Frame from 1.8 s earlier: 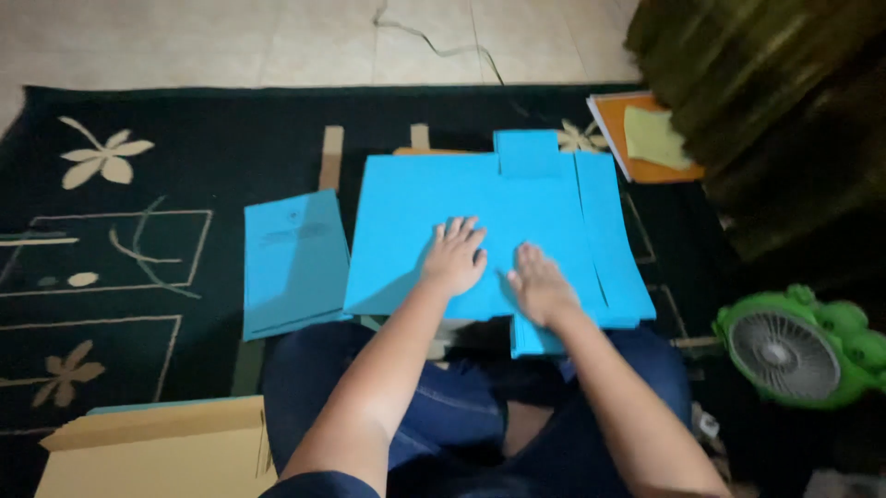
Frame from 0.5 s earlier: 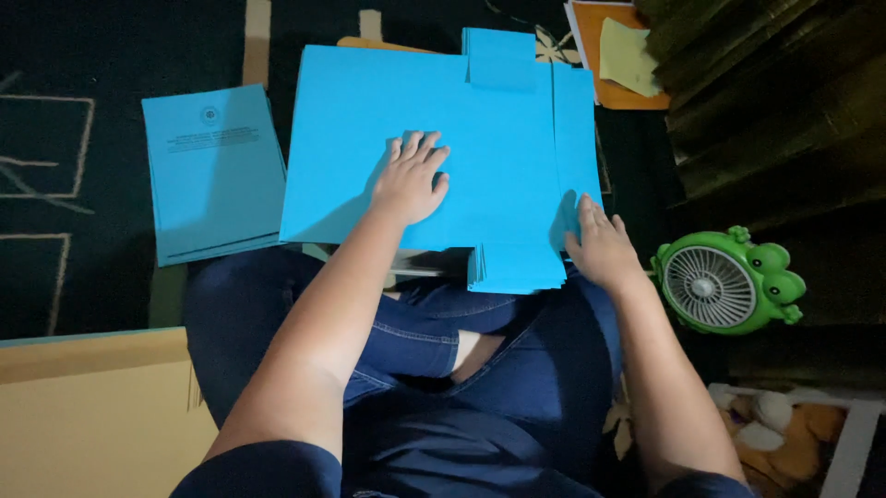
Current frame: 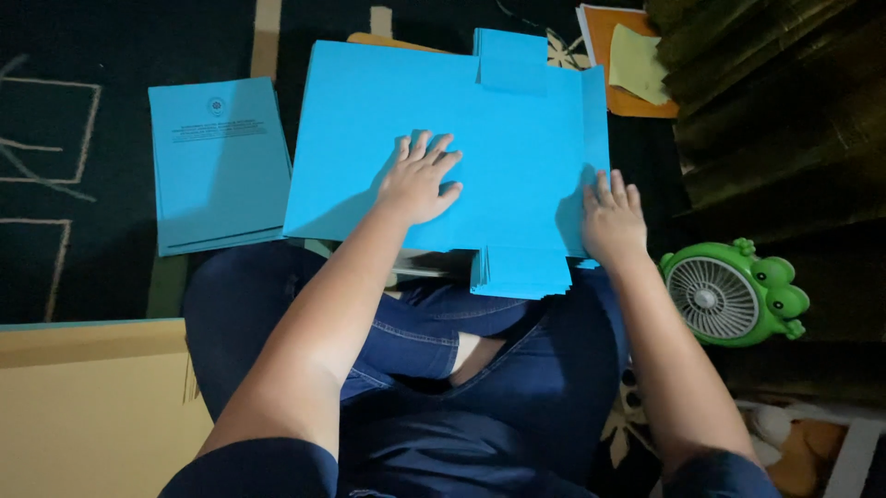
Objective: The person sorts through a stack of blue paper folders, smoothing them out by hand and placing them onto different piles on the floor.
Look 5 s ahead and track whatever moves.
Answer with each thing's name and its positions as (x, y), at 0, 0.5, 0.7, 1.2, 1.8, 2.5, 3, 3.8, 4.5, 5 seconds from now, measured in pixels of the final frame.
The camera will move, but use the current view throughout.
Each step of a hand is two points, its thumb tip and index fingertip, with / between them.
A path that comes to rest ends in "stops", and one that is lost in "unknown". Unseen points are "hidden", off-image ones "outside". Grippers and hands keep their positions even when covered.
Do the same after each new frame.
blue paper folder: (454, 152) (451, 161) (450, 160) (449, 163) (455, 154) (448, 174) (448, 178) (466, 170) (470, 164) (382, 131)
left hand: (459, 188)/(458, 157) (467, 199)/(471, 160) (468, 195)/(468, 156) (466, 196)/(467, 158) (483, 175)/(479, 141) (500, 88)/(498, 53) (501, 89)/(498, 56) (405, 290)/(401, 214) (364, 250)/(309, 182) (166, 217)/(171, 211)
right hand: (586, 214)/(585, 191) (555, 160)/(573, 137) (553, 141)/(573, 115) (550, 135)/(573, 110) (519, 201)/(561, 168) (507, 92)/(520, 55) (507, 87)/(522, 55) (605, 187)/(621, 184) (590, 205)/(600, 212) (329, 213)/(332, 174)

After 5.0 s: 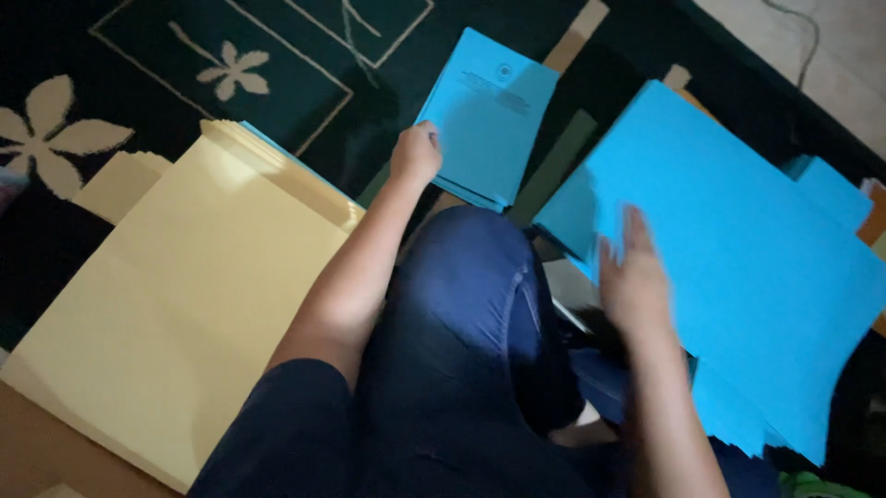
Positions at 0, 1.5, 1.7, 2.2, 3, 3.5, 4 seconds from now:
blue paper folder: (485, 118) (622, 107) (869, 253) (776, 301) (781, 298) (794, 288) (743, 269)
left hand: (437, 138)/(439, 134) (514, 137)/(517, 133) (751, 242)/(726, 260) (707, 278)/(714, 264) (704, 300)/(717, 270) (693, 291)/(714, 271) (706, 232)/(725, 216)
right hand: (612, 239)/(634, 208) (688, 203)/(734, 178) outside (830, 396)/(858, 389) (830, 393)/(835, 397) (797, 352)/(786, 329) (685, 317)/(687, 296)

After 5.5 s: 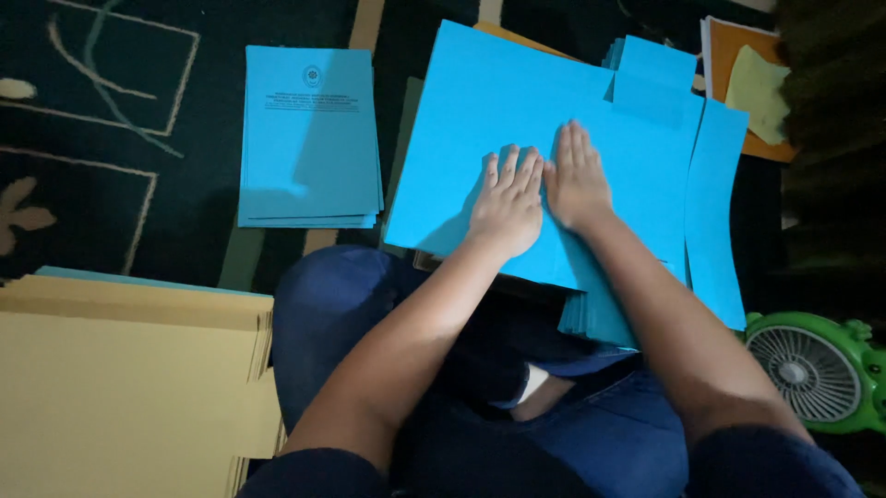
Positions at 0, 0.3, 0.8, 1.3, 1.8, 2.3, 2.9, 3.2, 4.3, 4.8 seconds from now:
blue paper folder: (565, 173) (569, 174) (556, 167) (544, 166) (538, 165) (538, 165) (543, 164) (551, 160) (557, 160) (560, 180)
left hand: (537, 197)/(543, 159) (536, 194)/(542, 157) (577, 199)/(552, 160) (582, 194)/(576, 159) (584, 199)/(589, 167) (586, 196)/(585, 157) (580, 195)/(581, 155) (582, 195)/(584, 158) (585, 203)/(585, 161) (582, 204)/(583, 161)
right hand: (549, 162)/(566, 128) (559, 105)/(580, 72) (548, 282)/(551, 247) (707, 296)/(730, 268) (678, 249)/(696, 219) (682, 203)/(710, 174) (681, 215)/(702, 180) (722, 276)/(681, 282) (617, 227)/(663, 213) (616, 100)/(658, 78)

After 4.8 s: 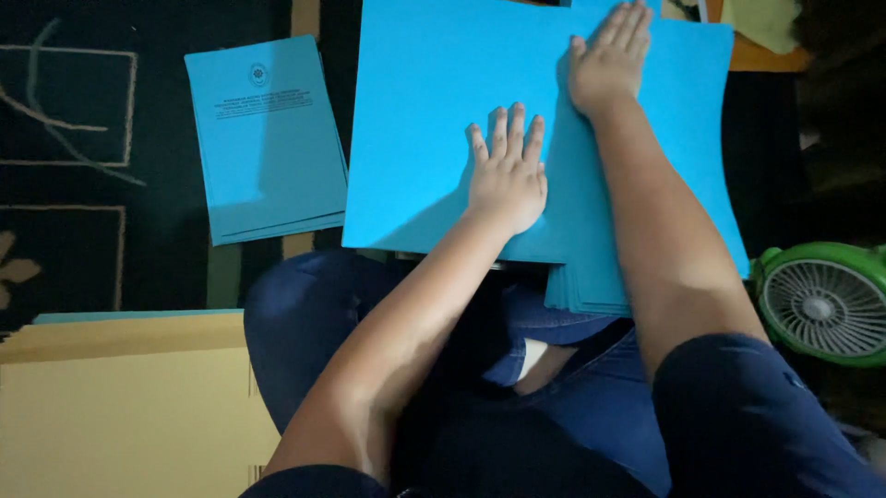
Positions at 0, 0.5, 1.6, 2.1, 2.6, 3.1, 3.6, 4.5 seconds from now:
blue paper folder: (540, 136) (541, 140) (539, 121) (563, 128) (564, 120) stops
blue paper folder: (266, 138) (266, 138) (266, 138) (266, 138) (266, 138) (260, 133) (271, 136) (566, 80)
left hand: (544, 165)/(539, 117) (543, 161)/(540, 114) (382, 126)/(357, 104) (395, 134)/(382, 110) (275, 148)/(272, 126) (198, 252)/(200, 238) (208, 238)/(204, 233) (383, 234)/(393, 237)
right hand: (573, 39)/(617, 4) (591, 46)/(630, 10) (756, 185)/(700, 191) (621, 205)/(659, 164) (477, 202)/(519, 192) (271, 227)/(287, 212) (300, 236)/(314, 234) (640, 182)/(650, 147)

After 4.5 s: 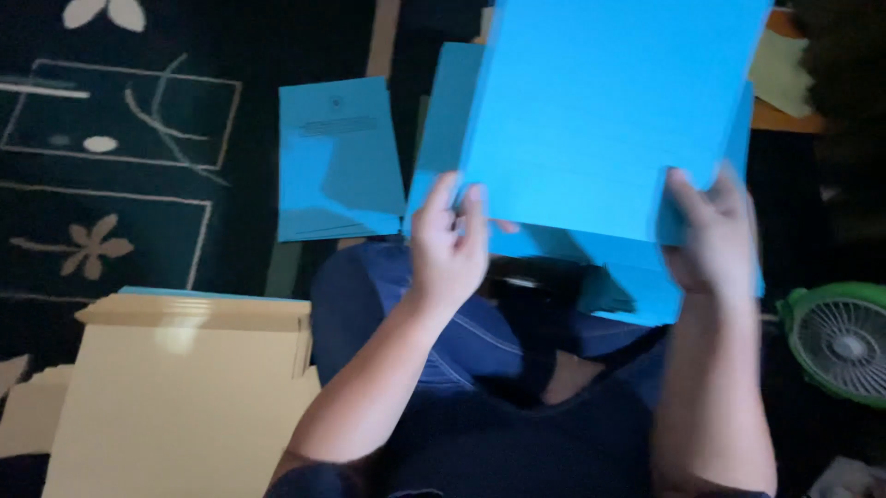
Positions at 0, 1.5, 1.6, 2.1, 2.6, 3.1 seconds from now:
blue paper folder: (609, 104) (654, 156) (658, 154) (674, 142) (588, 151) (578, 155)
left hand: (469, 192)/(473, 199) (576, 232)/(576, 179) (576, 231)/(576, 179) (563, 222)/(571, 184) (452, 105)/(480, 78) (540, 191)/(544, 160)
right hand: (675, 174)/(682, 150) (765, 216)/(754, 218) (778, 208)/(762, 207) (627, 207)/(613, 194) (559, 235)/(557, 193) (558, 235)/(562, 191)

